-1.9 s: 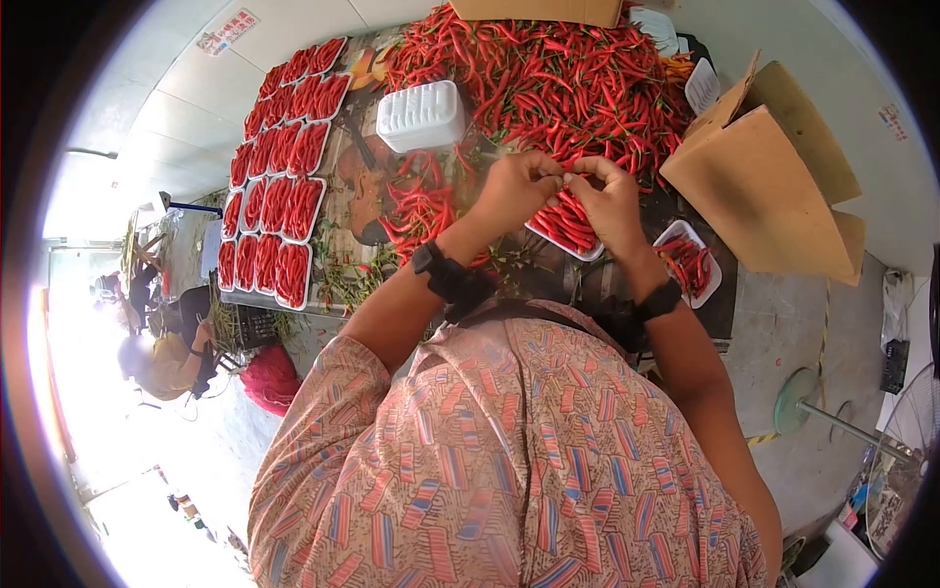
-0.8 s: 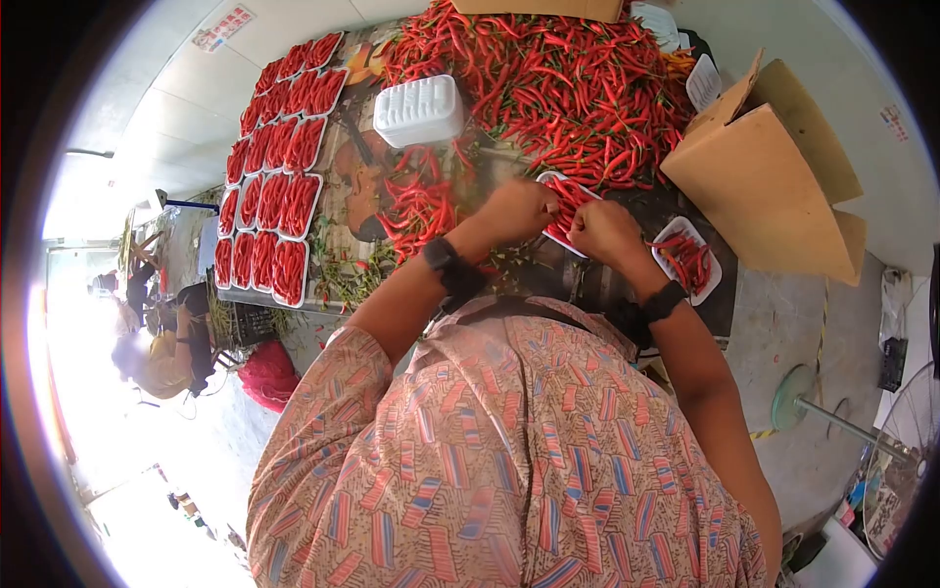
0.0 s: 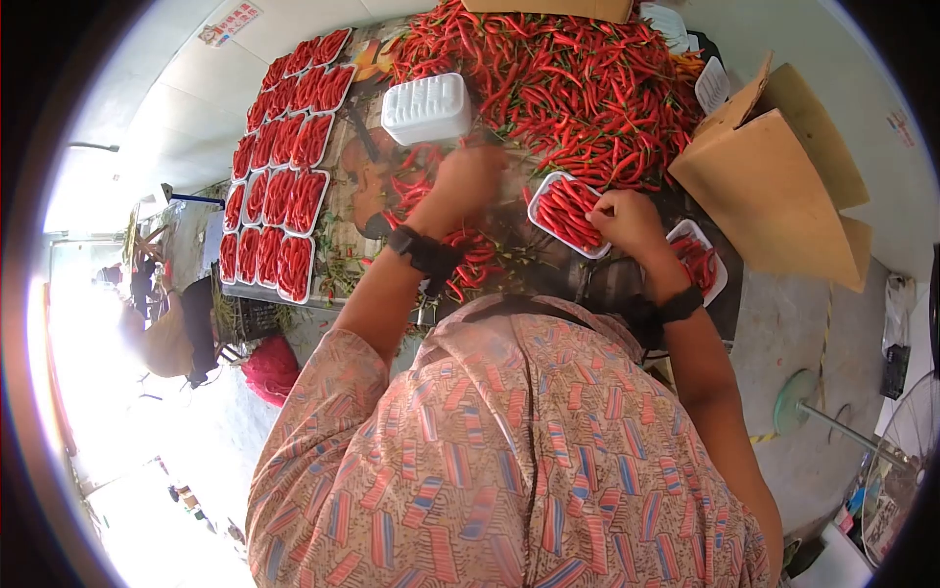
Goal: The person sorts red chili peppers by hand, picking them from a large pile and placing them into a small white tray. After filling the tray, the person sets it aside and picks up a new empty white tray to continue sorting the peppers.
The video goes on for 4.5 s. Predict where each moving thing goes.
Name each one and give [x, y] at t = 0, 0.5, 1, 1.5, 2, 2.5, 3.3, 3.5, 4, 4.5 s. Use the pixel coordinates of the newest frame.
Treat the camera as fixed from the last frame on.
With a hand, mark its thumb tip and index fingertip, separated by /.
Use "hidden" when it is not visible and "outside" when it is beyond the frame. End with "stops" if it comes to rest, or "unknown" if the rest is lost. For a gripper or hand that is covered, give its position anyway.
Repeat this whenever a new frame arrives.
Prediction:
red chili pepper: hidden hidden [502, 189] [583, 184] [582, 189] [574, 206] [568, 208] [567, 208] [566, 209] hidden
left hand: [497, 172]/[506, 163] [518, 197]/[520, 189] [492, 198]/[492, 191] [577, 199]/[579, 192] [566, 197]/[566, 187] [551, 215]/[556, 210] [548, 209]/[549, 209] [549, 210]/[551, 208] [550, 211]/[562, 207] [463, 273]/[482, 238]
right hand: [589, 218]/[596, 220] [583, 217]/[589, 217] [578, 208]/[581, 204] [586, 184]/[586, 181] [597, 183]/[592, 181] [590, 211]/[591, 207] [579, 225]/[582, 220] [574, 227]/[577, 225] [576, 222]/[578, 218] [574, 212]/[581, 211]

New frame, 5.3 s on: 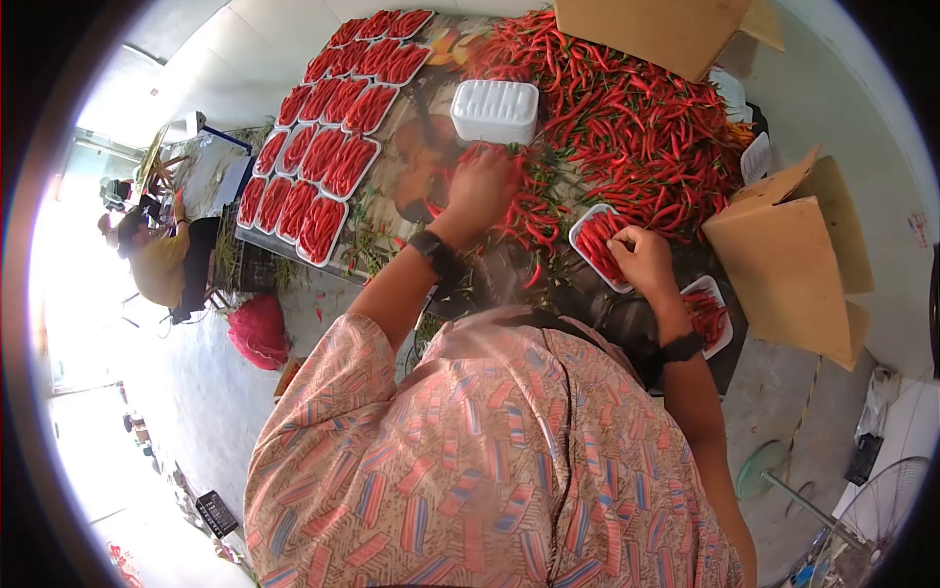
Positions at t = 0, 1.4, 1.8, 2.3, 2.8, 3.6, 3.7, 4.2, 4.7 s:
red chili pepper: hidden [605, 180] [618, 174] [622, 228] [621, 239] [618, 241] [617, 242] hidden hidden
left hand: [514, 187]/[515, 173] [588, 210]/[591, 193] [570, 182]/[573, 167] [606, 225]/[611, 217] [604, 227]/[609, 225] [604, 234]/[603, 232] [601, 235]/[600, 232] [606, 217]/[608, 213] [586, 90]/[583, 86]
right hand: [612, 242]/[616, 243] [601, 193]/[601, 188] [614, 192]/[612, 186] [633, 233]/[630, 225] [630, 254]/[632, 248] [628, 254]/[632, 250] [627, 256]/[630, 253] [626, 251]/[633, 245] [525, 227]/[519, 222]

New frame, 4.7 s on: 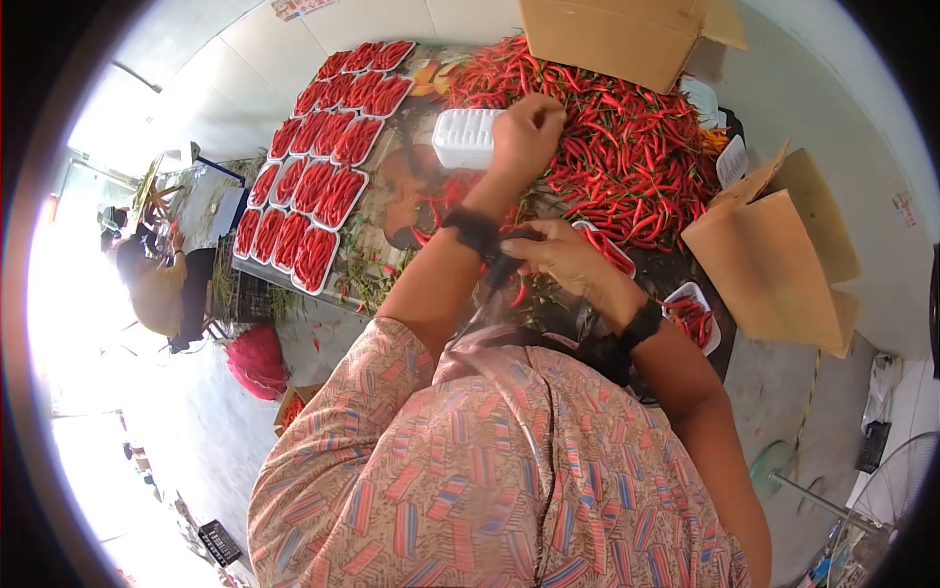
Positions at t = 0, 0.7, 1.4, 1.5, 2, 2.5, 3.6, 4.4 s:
red chili pepper: hidden hidden hidden hidden [571, 228] [572, 230] [609, 246] [610, 259]
left hand: [555, 112]/[552, 108] [514, 215]/[515, 212] [507, 242]/[514, 229] [499, 236]/[507, 227] [564, 236]/[565, 226] [558, 229]/[559, 227] [591, 240]/[596, 236] [600, 259]/[602, 257]
right hand: [502, 246]/[498, 243] [607, 221]/[606, 220] [583, 255]/[583, 251] [582, 257]/[582, 254] [584, 232]/[584, 223] [587, 231]/[588, 222] [622, 257]/[621, 249] [621, 267]/[621, 260]

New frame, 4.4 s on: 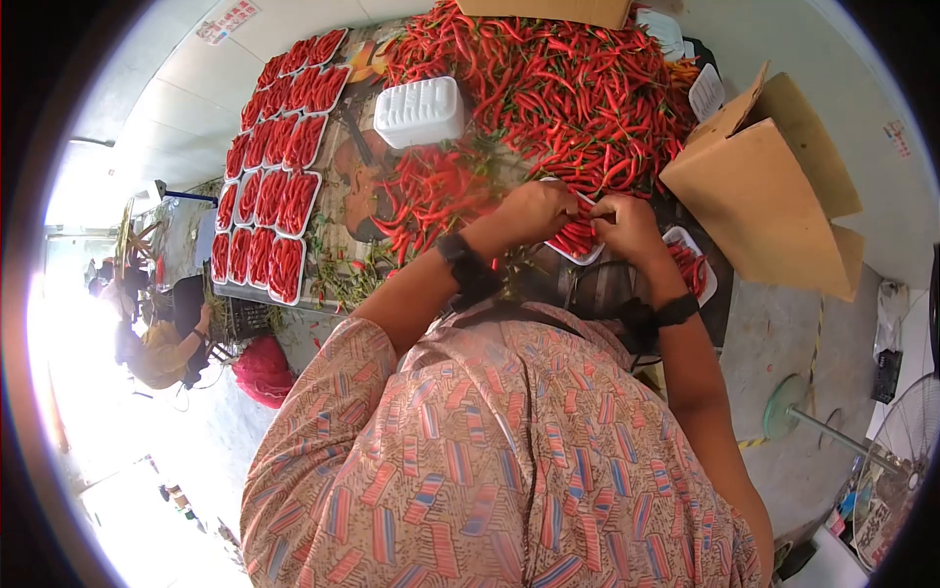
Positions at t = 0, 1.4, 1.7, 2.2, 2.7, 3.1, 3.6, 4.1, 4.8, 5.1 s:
red chili pepper: hidden hidden [491, 161] [508, 161] [507, 136] [535, 157] [528, 149] [555, 166] [553, 172] [574, 199]
left hand: [571, 216]/[574, 213] [475, 181]/[474, 155] [500, 172]/[498, 150] [513, 165]/[510, 155] [504, 139]/[512, 128] [527, 155]/[535, 140] [519, 143]/[527, 131] [551, 158]/[551, 146] [547, 169]/[552, 149] [564, 200]/[573, 194]
right hand: [595, 222]/[594, 214] [563, 195]/[561, 184] [525, 186]/[519, 173] [532, 180]/[534, 173] [549, 168]/[547, 162] [548, 174]/[543, 171] [567, 184]/[565, 191] [565, 180]/[564, 174] [609, 189]/[615, 191] [584, 200]/[584, 194]

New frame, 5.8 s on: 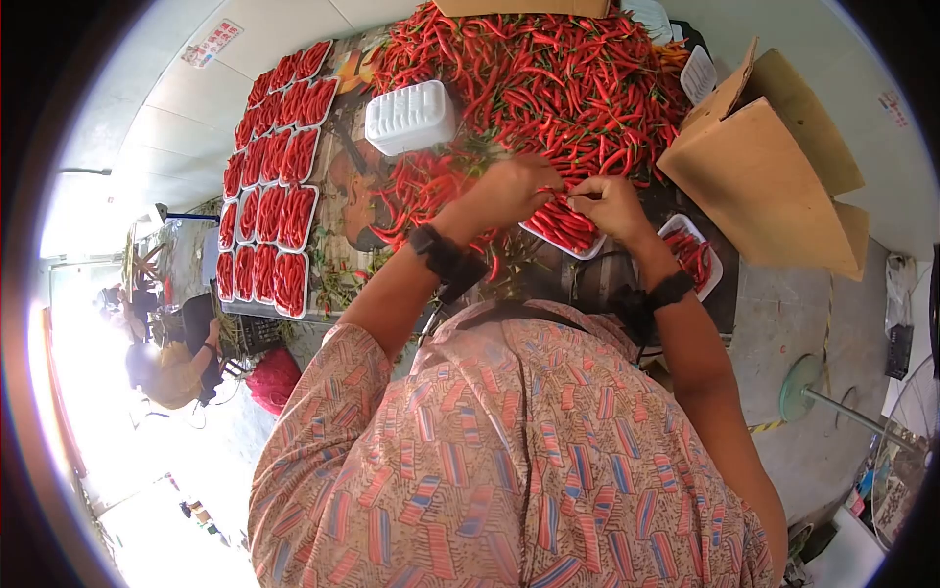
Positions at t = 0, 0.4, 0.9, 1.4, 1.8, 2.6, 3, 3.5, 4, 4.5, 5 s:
red chili pepper: hidden hidden hidden hidden hidden [526, 167] [534, 170] [572, 183] [577, 190] [579, 202] [571, 201]
left hand: [550, 196]/[555, 188] [552, 197]/[555, 197] [542, 202]/[558, 198] [479, 179]/[474, 176] [477, 202]/[474, 197] [518, 183]/[522, 180] [535, 178]/[534, 180] [570, 184]/[568, 183] [558, 191]/[560, 184] [569, 199]/[575, 196] [551, 193]/[556, 191]
right hand: [570, 200]/[570, 196] [583, 201]/[585, 193] [572, 206]/[573, 201] [593, 186]/[593, 184] [583, 192]/[585, 189] [534, 171]/[532, 169] [609, 146]/[617, 141] [583, 194]/[581, 183] [597, 198]/[598, 195] [588, 207]/[590, 203] [586, 212]/[587, 207]

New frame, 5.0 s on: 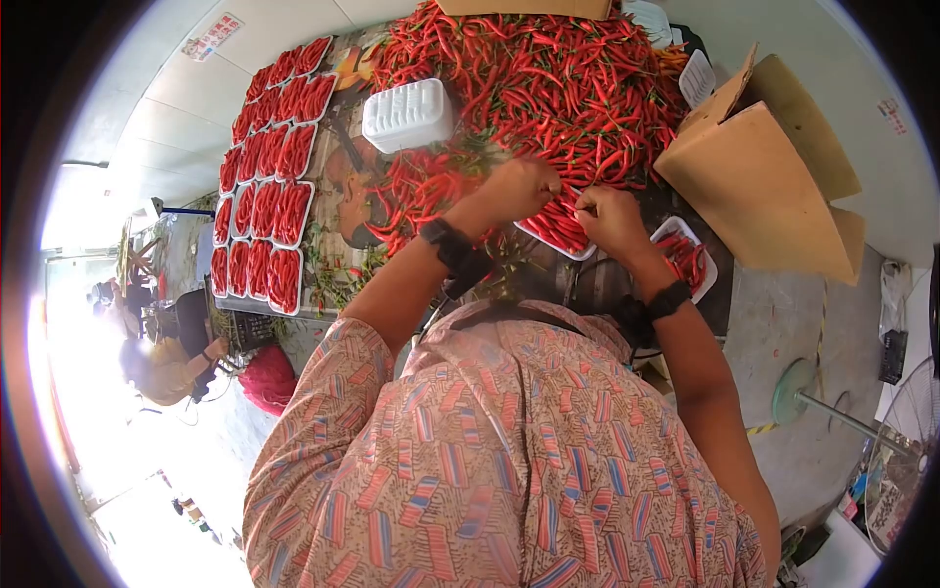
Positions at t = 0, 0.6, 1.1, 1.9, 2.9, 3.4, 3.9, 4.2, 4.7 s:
red chili pepper: hidden hidden hidden hidden [507, 177] [505, 158] [561, 174] [565, 189] [569, 198]
left hand: [548, 193]/[552, 191] [556, 196]/[560, 196] [555, 199]/[558, 198] [487, 225]/[492, 212] [498, 178]/[502, 166] [506, 162]/[516, 156] [544, 180]/[539, 173] [552, 193]/[552, 181] [549, 191]/[557, 188]
right hand: [582, 213]/[583, 208] [580, 211]/[579, 208] [573, 208]/[576, 207] [578, 201]/[581, 197] [512, 186]/[509, 181] [530, 181]/[524, 178] [590, 180]/[589, 173] [576, 200]/[577, 192] [582, 197]/[582, 192]

